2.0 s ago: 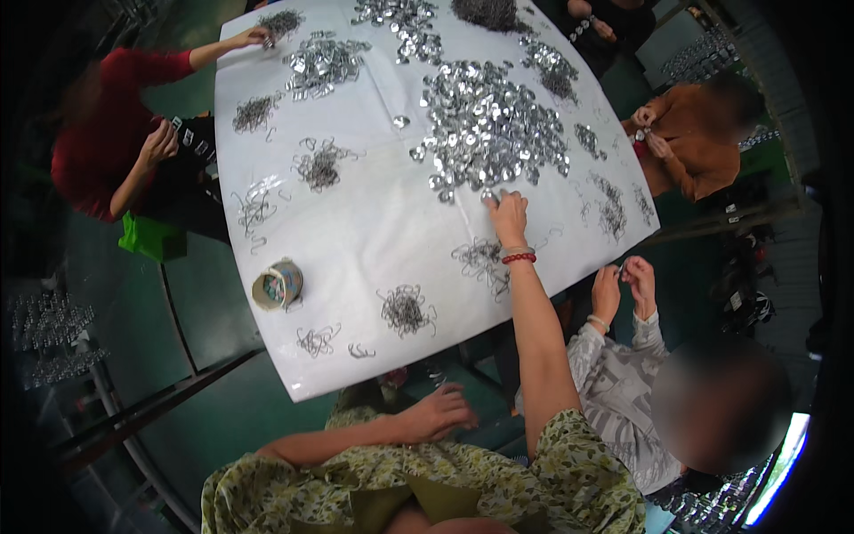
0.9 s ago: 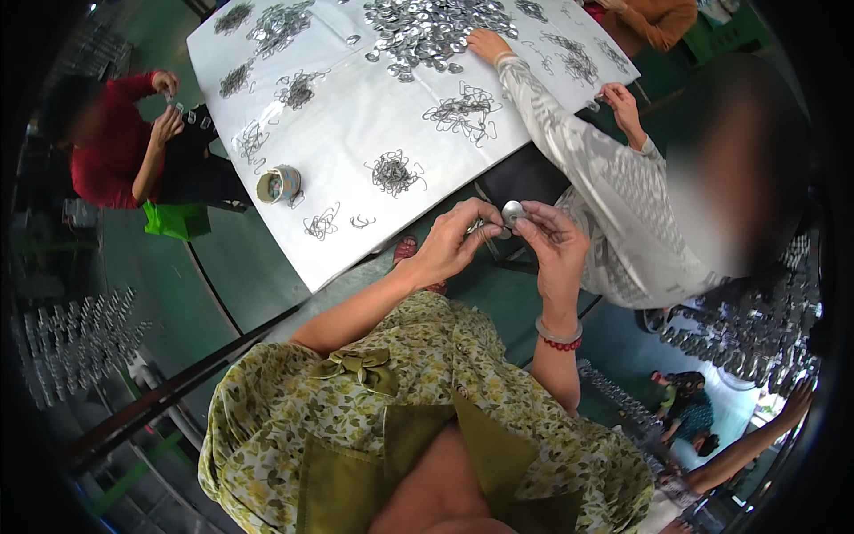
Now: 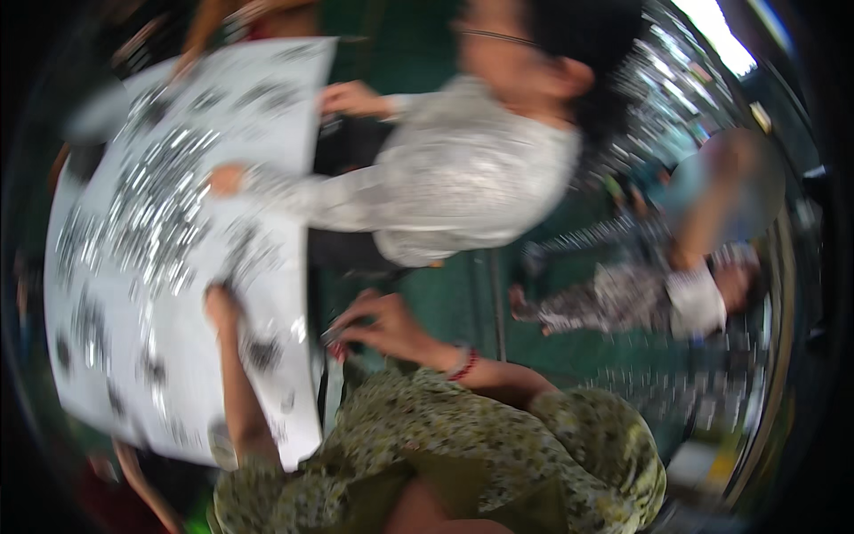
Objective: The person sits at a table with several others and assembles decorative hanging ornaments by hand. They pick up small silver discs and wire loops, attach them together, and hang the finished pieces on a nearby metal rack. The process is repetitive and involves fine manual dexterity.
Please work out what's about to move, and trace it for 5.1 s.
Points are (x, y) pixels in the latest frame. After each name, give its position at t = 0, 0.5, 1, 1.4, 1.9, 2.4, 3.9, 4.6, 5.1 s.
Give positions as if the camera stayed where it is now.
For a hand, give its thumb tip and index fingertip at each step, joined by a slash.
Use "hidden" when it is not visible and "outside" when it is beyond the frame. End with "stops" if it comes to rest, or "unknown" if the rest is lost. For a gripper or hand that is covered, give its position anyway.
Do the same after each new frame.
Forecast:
long chain of silver discs: (331, 342) (339, 317) (368, 320) (375, 312) (377, 301) (355, 265) (370, 373) (380, 339) (373, 352)
silver disc: (330, 335) (326, 306) (354, 293) (354, 296) (358, 276) (358, 249) hidden hidden hidden
silver disc: hidden hidden hidden hidden hidden hidden (286, 257) (385, 315) (393, 319)
wire hook: hidden hidden (208, 317) (344, 291) (343, 278) (351, 230) hidden hidden hidden
wire hook: hidden hidden hidden hidden hidden hidden (251, 392) (251, 392) (238, 369)
left hand: (224, 287)/(224, 286) (193, 288)/(190, 288) (198, 306)/(198, 310) (339, 306)/(334, 298) (351, 285)/(339, 278) (345, 267)/(335, 253) (418, 335)/(415, 330) (384, 330)/(366, 329) (241, 360)/(240, 367)
right hand: (344, 337)/(339, 327) (339, 310)/(335, 298) (371, 288)/(365, 277) (368, 289)/(360, 277) (368, 277)/(365, 266) (373, 229)/(359, 217) (288, 260)/(284, 257) (389, 310)/(376, 300) (399, 314)/(391, 305)

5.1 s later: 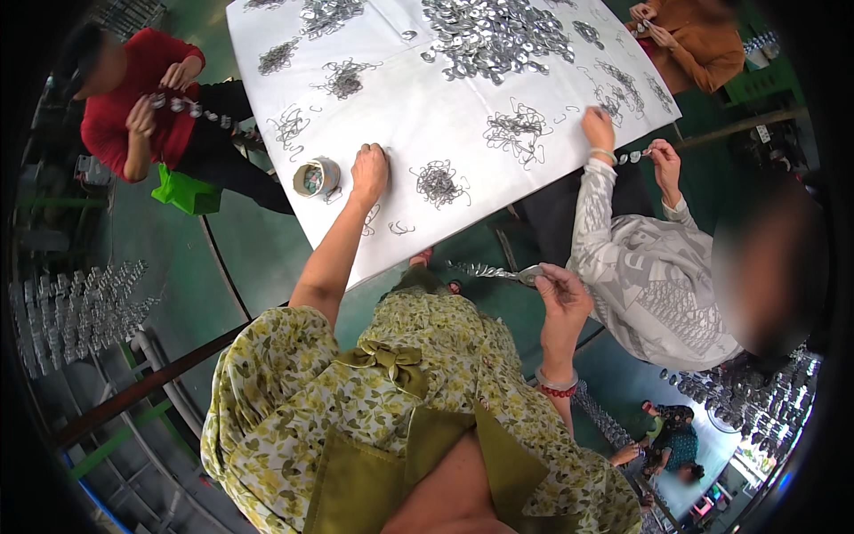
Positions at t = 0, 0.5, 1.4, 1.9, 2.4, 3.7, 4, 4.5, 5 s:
long chain of silver discs: (491, 271) (516, 243) (591, 330) (645, 405) (682, 431) (686, 439) (689, 445) (676, 418) (669, 429)
silver disc: (531, 275) (532, 257) (594, 331) (662, 401) (725, 461) hidden hidden hidden hidden
wire hook: (386, 152) (499, 183) (637, 349) (696, 433) (736, 473) hidden hidden hidden hidden
left hand: (387, 154)/(378, 156) (481, 175)/(485, 176) (584, 330)/(597, 325) (650, 398)/(664, 399) (624, 349)/(635, 348) (642, 328)/(650, 328) (625, 336)/(636, 336) (612, 297)/(618, 294) (610, 298)/(616, 293)
right hand: (539, 278)/(543, 268) (540, 264)/(545, 251) (583, 333)/(596, 328) (656, 402)/(665, 402) (721, 470)/(729, 464) unknown

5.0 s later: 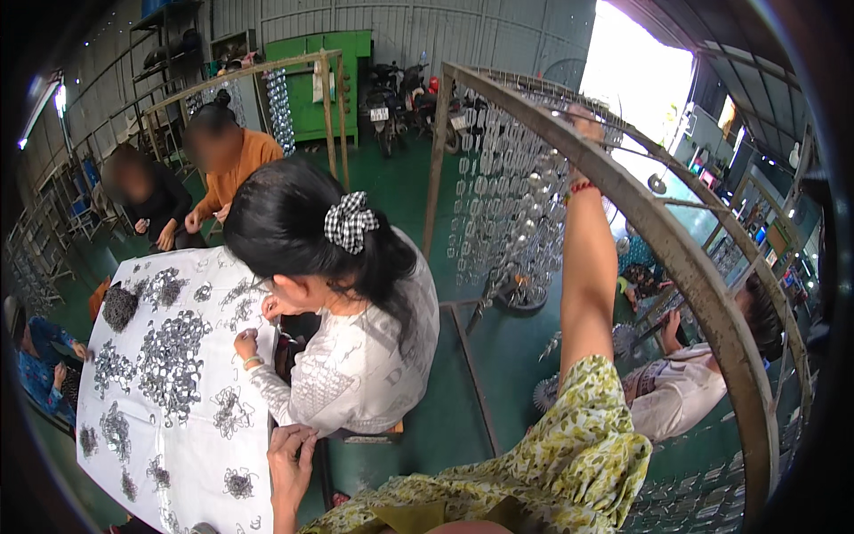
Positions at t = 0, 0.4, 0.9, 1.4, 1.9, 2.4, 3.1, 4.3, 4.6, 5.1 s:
long chain of silver discs: (555, 336) (540, 357) (522, 331) (561, 316) (548, 363) (542, 339) (542, 276) (517, 343) (533, 327) (517, 325)
left hand: (311, 440)/(311, 433) (310, 445)/(311, 437) (336, 437)/(337, 429) (336, 441)/(337, 433) (314, 450)/(315, 444) (304, 465)/(305, 458) (311, 454)/(311, 447) (326, 446)/(327, 440) stops
right hand: (575, 106)/(573, 104) (568, 138)/(576, 130) (631, 176)/(619, 179) (633, 166)/(636, 157) (578, 175)/(584, 164) (563, 110)/(575, 105) (559, 128)/(564, 120) (606, 200)/(606, 194) (630, 178)/(630, 166) (595, 162)/(592, 153)

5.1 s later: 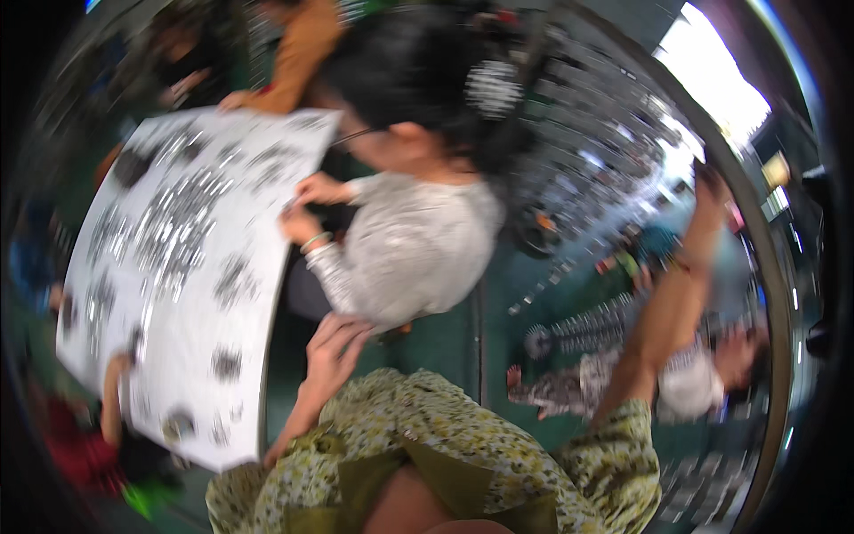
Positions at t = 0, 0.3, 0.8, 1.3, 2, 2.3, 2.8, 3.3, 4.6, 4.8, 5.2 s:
long chain of silver discs: (580, 256) (598, 252) (590, 245) (581, 266) stops
left hand: (359, 336)/(362, 327) (399, 343)/(399, 331) (337, 354)/(342, 348) (333, 379)/(341, 376) (299, 402)/(308, 396) (295, 395)/(304, 394) (312, 386)/(319, 383) (319, 385)/(325, 382) (340, 402)/(344, 396) (345, 411)/(352, 402) (365, 398)/(368, 393)
right hand: (693, 142)/(691, 134) (671, 147)/(670, 139) (699, 173)/(700, 159) (486, 361)/(492, 351) (436, 419)/(439, 420) (510, 482)/(507, 481) (587, 496)/(588, 479) (590, 487)/(588, 470) (457, 385)/(456, 386) (450, 375)/(450, 376) (459, 381)/(456, 375)

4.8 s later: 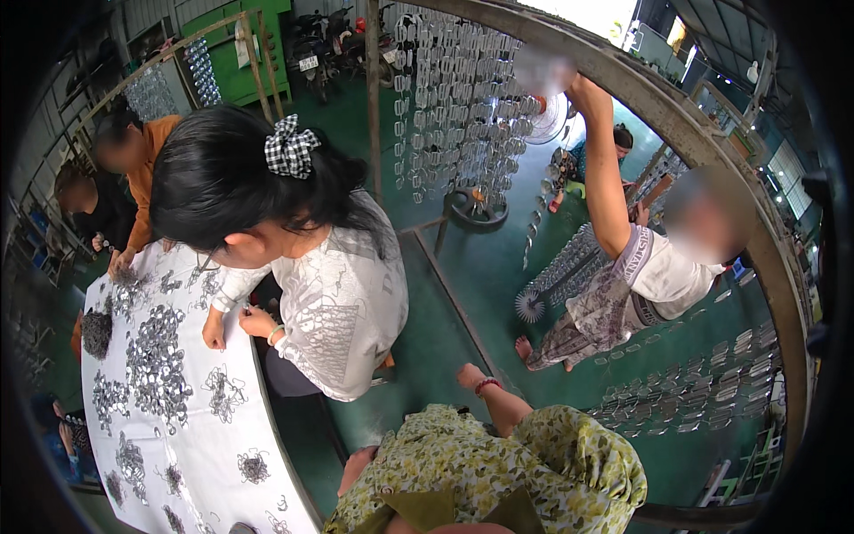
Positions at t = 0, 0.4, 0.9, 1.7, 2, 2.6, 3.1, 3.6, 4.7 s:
tangled bunch of wire hooks: (172, 477) (172, 477) (172, 477) (172, 477) (184, 491) (203, 475) (197, 478) stops
silver disc: hidden hidden hidden hidden hidden (195, 410) (207, 436) (192, 451) (210, 461)
left hand: (377, 457)/(379, 446) (385, 438)/(386, 432) (375, 461)/(372, 459) (231, 491)/(235, 496) (197, 491)/(199, 492) (224, 491)/(220, 488) (215, 479)/(216, 478) (222, 488)/(221, 488) (220, 476)/(211, 473)
right hand: (456, 376)/(458, 376) (467, 377)/(462, 373) (454, 388)/(458, 390) (342, 473)/(353, 469) (305, 465)/(318, 465) (204, 410)/(197, 403) (214, 434)/(212, 432) (227, 482)/(225, 480) (207, 456)/(206, 456)

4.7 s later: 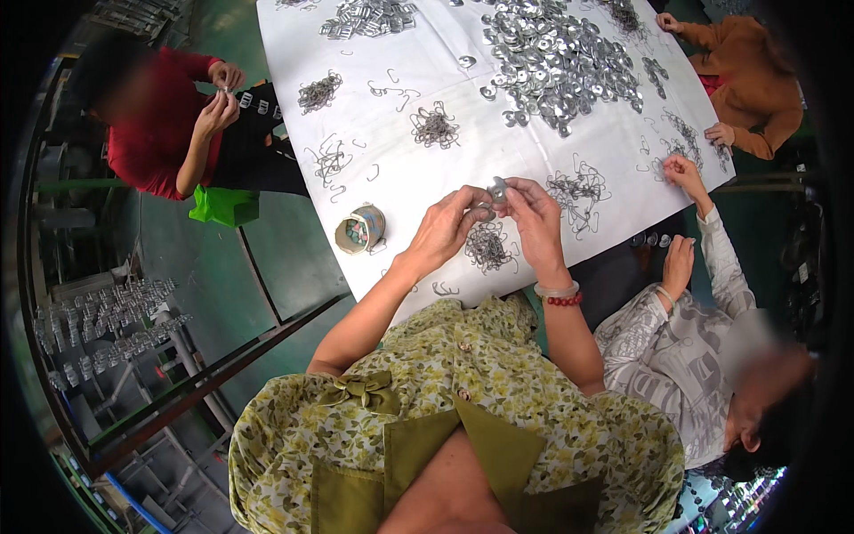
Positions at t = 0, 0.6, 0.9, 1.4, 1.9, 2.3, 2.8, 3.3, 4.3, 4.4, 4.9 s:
silver disc: (499, 194) (501, 203) (525, 189) (526, 193) (520, 241) (515, 234) (499, 223) (489, 207) (534, 193) stops
wire hook: (486, 203) (490, 209) (513, 192) (512, 198) hidden hidden hidden hidden hidden hidden hidden
wire hook: hidden hidden hidden hidden (424, 141) (470, 176) (502, 206) (484, 197) (543, 188) stops
silver disc: hidden hidden hidden hidden hidden hidden hidden (563, 132) (554, 174) stops
left hand: (480, 213)/(481, 198) (464, 203)/(452, 171) (411, 138)/(408, 133) (413, 137)/(413, 137) (422, 140)/(423, 141) (464, 191)/(467, 188) (491, 225)/(488, 218) (477, 215)/(478, 204) (537, 205)/(536, 181) (535, 205)/(531, 175) (435, 158)/(436, 154)
right hand: (508, 191)/(501, 182) (515, 204)/(517, 192) (541, 189)/(542, 182) (542, 195)/(542, 189) (535, 244)/(537, 236) (530, 237)/(534, 224) (509, 223)/(515, 207) (560, 140)/(563, 135) (565, 173)/(562, 161) stops

